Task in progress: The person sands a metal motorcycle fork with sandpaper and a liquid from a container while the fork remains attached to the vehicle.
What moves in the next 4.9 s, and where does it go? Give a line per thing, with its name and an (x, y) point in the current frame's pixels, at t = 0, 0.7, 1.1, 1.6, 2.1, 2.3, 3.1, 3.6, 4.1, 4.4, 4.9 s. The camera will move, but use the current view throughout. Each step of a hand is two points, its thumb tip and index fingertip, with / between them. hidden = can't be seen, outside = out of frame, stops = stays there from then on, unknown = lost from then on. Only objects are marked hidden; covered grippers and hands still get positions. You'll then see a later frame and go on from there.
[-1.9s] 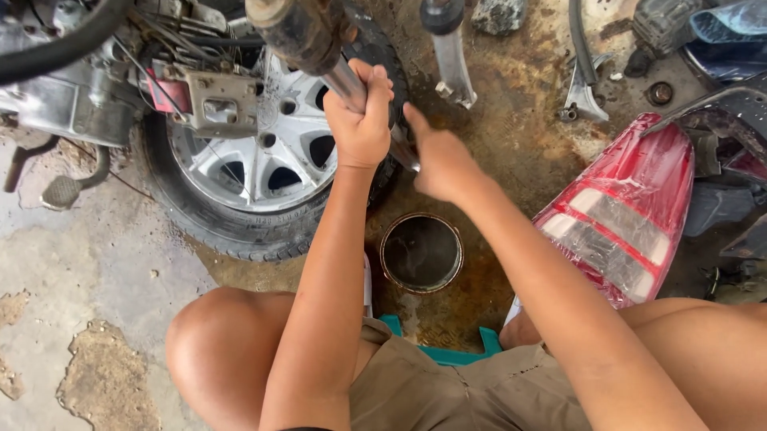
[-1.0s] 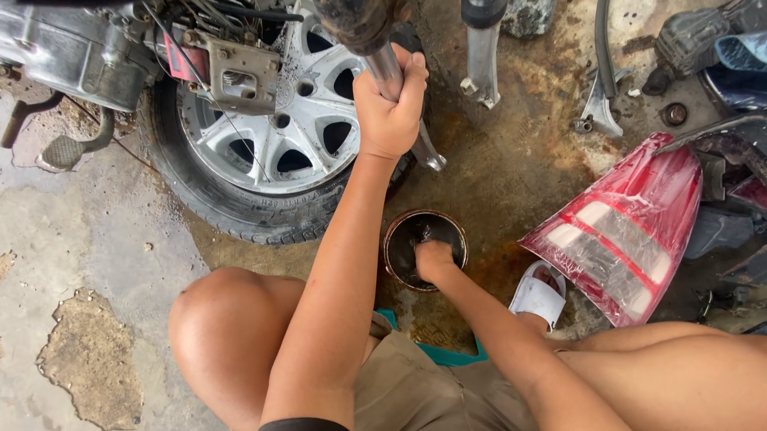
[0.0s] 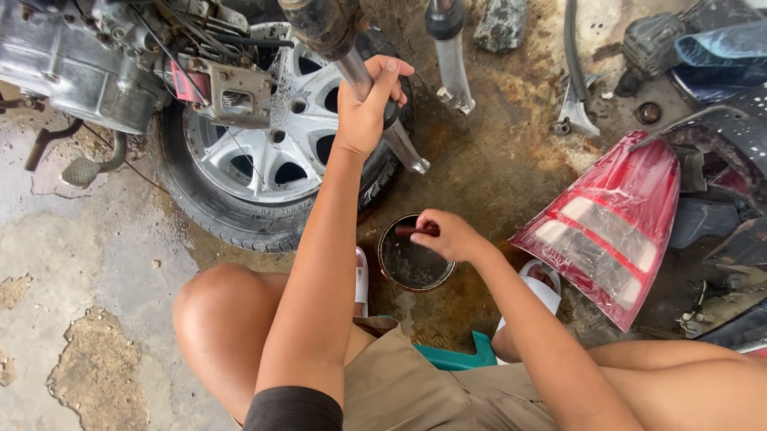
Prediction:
reddish-brown folded sandpaper: (413, 230) (535, 164) (489, 186) (431, 129) (420, 121) (417, 106) (434, 117) (436, 125) (425, 120) stops
metal motorcycle front fork: (357, 75) (425, 40) (392, 61) (370, 78) (367, 75) (367, 78) (359, 80) stops
left hand: (394, 62)/(413, 76) (457, 52)/(467, 61) (432, 73)/(445, 82) (406, 89)/(418, 72) (396, 81)/(409, 43) (397, 81)/(411, 43) (392, 83)/(409, 40) (391, 86)/(406, 44) (389, 106)/(401, 63) (393, 94)/(408, 51) (391, 95)/(408, 52)
right hand: (415, 238)/(421, 235) (525, 158)/(526, 151) (486, 180)/(484, 174) (425, 160)/(420, 116) (380, 187)/(413, 110) (372, 170)/(407, 98) (377, 172)/(417, 106) (397, 176)/(422, 122) (391, 168)/(408, 116) (390, 166)/(414, 108) (389, 162)/(410, 106)

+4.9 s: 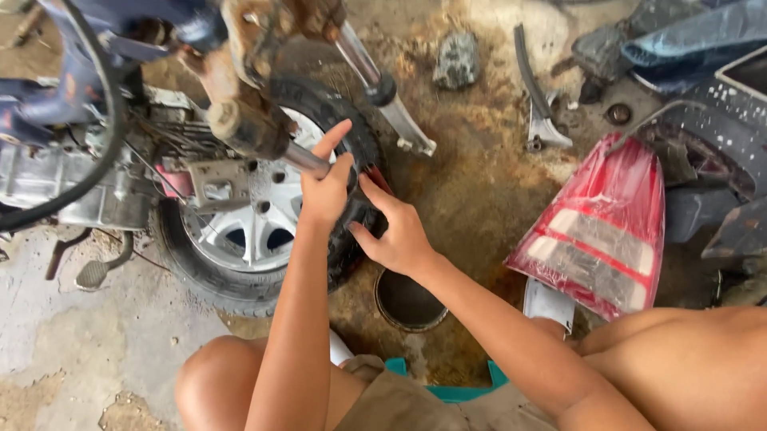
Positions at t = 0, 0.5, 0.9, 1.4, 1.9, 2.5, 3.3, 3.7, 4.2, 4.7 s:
reddish-brown folded sandpaper: (376, 180) (385, 187) (378, 185) (384, 190) (387, 186) (383, 194) (384, 189) (378, 191) (386, 194) (385, 195)
left hand: (342, 165)/(348, 127) (342, 159)/(346, 121) (344, 157)/(346, 121) (345, 157)/(349, 121) (345, 157)/(347, 119) (344, 159)/(346, 122) (346, 154)/(348, 121) (344, 161)/(343, 124) (344, 156)/(344, 121) (344, 140)/(344, 118)
right hand: (351, 225)/(360, 172) (364, 231)/(371, 185) (355, 226)/(361, 176) (366, 220)/(368, 185) (387, 213)/(383, 192) (374, 214)/(382, 200) (378, 213)/(382, 195) (366, 213)/(371, 196) (384, 216)/(384, 199) (370, 221)/(381, 194)

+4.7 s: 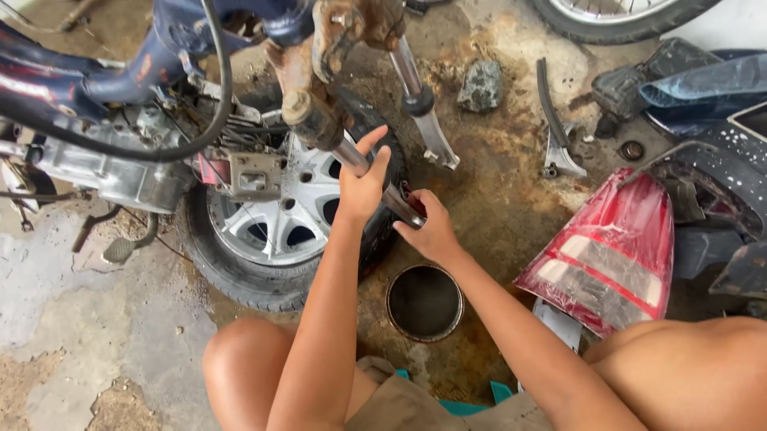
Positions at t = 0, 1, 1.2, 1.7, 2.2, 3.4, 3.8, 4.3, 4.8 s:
reddish-brown folded sandpaper: (412, 201) (400, 182) (417, 197) (410, 178) (424, 191) (427, 187) (430, 190) (407, 183) (409, 185)
left hand: (386, 144)/(387, 124) (391, 149)/(382, 126) (381, 143)/(368, 131) (364, 137)/(376, 157) (370, 140)/(380, 160) stops
right hand: (396, 225)/(408, 200) (377, 220)/(394, 191) (396, 226)/(412, 196) (402, 215)/(405, 191) (426, 205)/(424, 199) (436, 201)/(431, 193) (433, 197)/(426, 195) (415, 191)/(405, 190) (417, 193)/(408, 190)

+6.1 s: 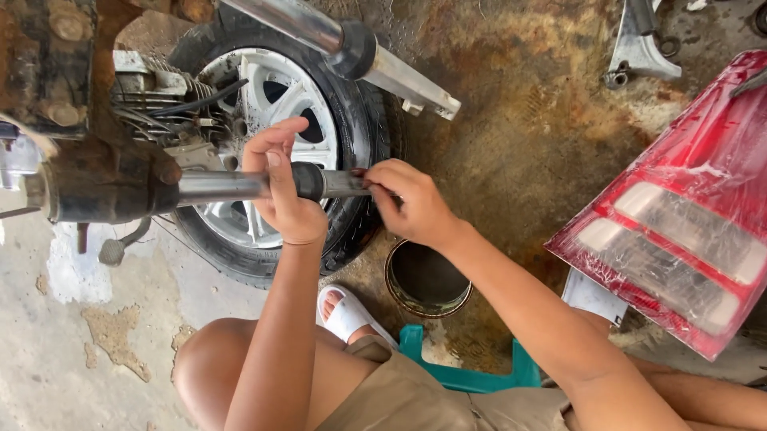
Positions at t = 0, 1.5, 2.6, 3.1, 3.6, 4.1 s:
reddish-brown folded sandpaper: (362, 177) (376, 180) (339, 177) (403, 137) (384, 146) (357, 151)
metal motorcycle front fork: (240, 186) (239, 186) (241, 184) (252, 178) (253, 175) (245, 182)
left hand: (267, 150)/(290, 136) (264, 156)/(278, 121) (268, 152)/(287, 120) (280, 147)/(299, 121) (283, 150)/(302, 133) (282, 156)/(298, 154)
right hand: (369, 184)/(362, 185) (385, 185)/(376, 183) (353, 184)/(338, 189) (415, 153)/(402, 141) (394, 173)/(374, 160) (350, 209)/(341, 164)

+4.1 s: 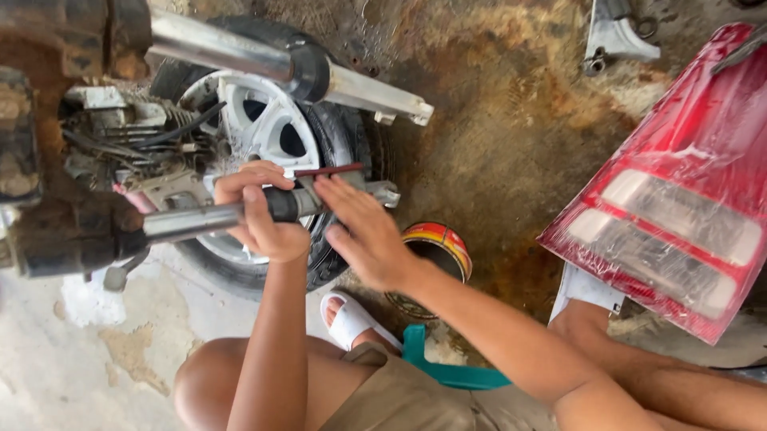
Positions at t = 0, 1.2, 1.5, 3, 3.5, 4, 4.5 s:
reddish-brown folded sandpaper: (327, 172) (310, 197) (310, 195) (310, 183) (316, 181) (299, 180) (287, 184)
metal motorcycle front fork: (213, 218) (184, 216) (192, 213) (174, 217) (182, 223) (181, 217) (180, 216)
left hand: (248, 189)/(265, 184) (169, 170)/(217, 185) (182, 167)/(219, 191) (164, 169)/(219, 209) (172, 176)/(210, 201) (179, 177)/(224, 207) (177, 184)/(206, 210)
right hand: (325, 229)/(313, 186) (303, 275)/(319, 195) (303, 276)/(313, 191) (298, 270)/(308, 180) (310, 265)/(312, 181) (304, 260)/(292, 181) (297, 253)/(285, 181)

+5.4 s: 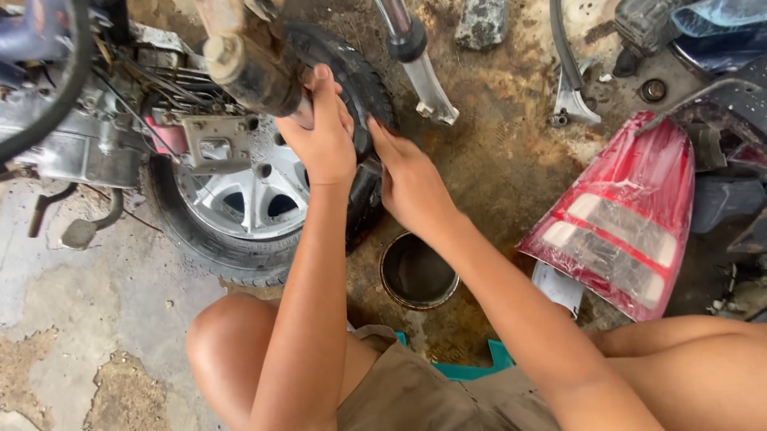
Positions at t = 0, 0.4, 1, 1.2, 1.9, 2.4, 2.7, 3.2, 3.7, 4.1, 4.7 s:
reddish-brown folded sandpaper: (375, 125) (384, 135) (392, 141) (401, 136) (448, 93) (442, 91) (443, 89) (413, 120) (404, 119) (391, 110) (400, 124)
metal motorcycle front fork: (304, 109) (305, 107) (311, 103) (320, 101) (377, 58) (379, 53) (382, 56) (332, 99) (312, 108) (300, 117) (304, 114)
left hand: (320, 71)/(336, 99) (320, 68)/(328, 95) (330, 63)/(341, 93) (341, 67)/(344, 100) (404, 25)/(403, 55) (404, 23)/(405, 63) (409, 25)/(403, 61) (318, 63)/(356, 105) (309, 78)/(345, 113) (286, 91)/(327, 118) (287, 87)/(327, 112)
right hand: (389, 165)/(368, 120) (391, 179)/(378, 135) (393, 192)/(383, 144) (399, 186)/(391, 135) (430, 138)/(434, 85) (442, 136)/(434, 86) (439, 136)/(432, 85) (410, 155)/(392, 113) (412, 154)/(387, 114) (400, 162)/(376, 123) (402, 179)/(381, 119)

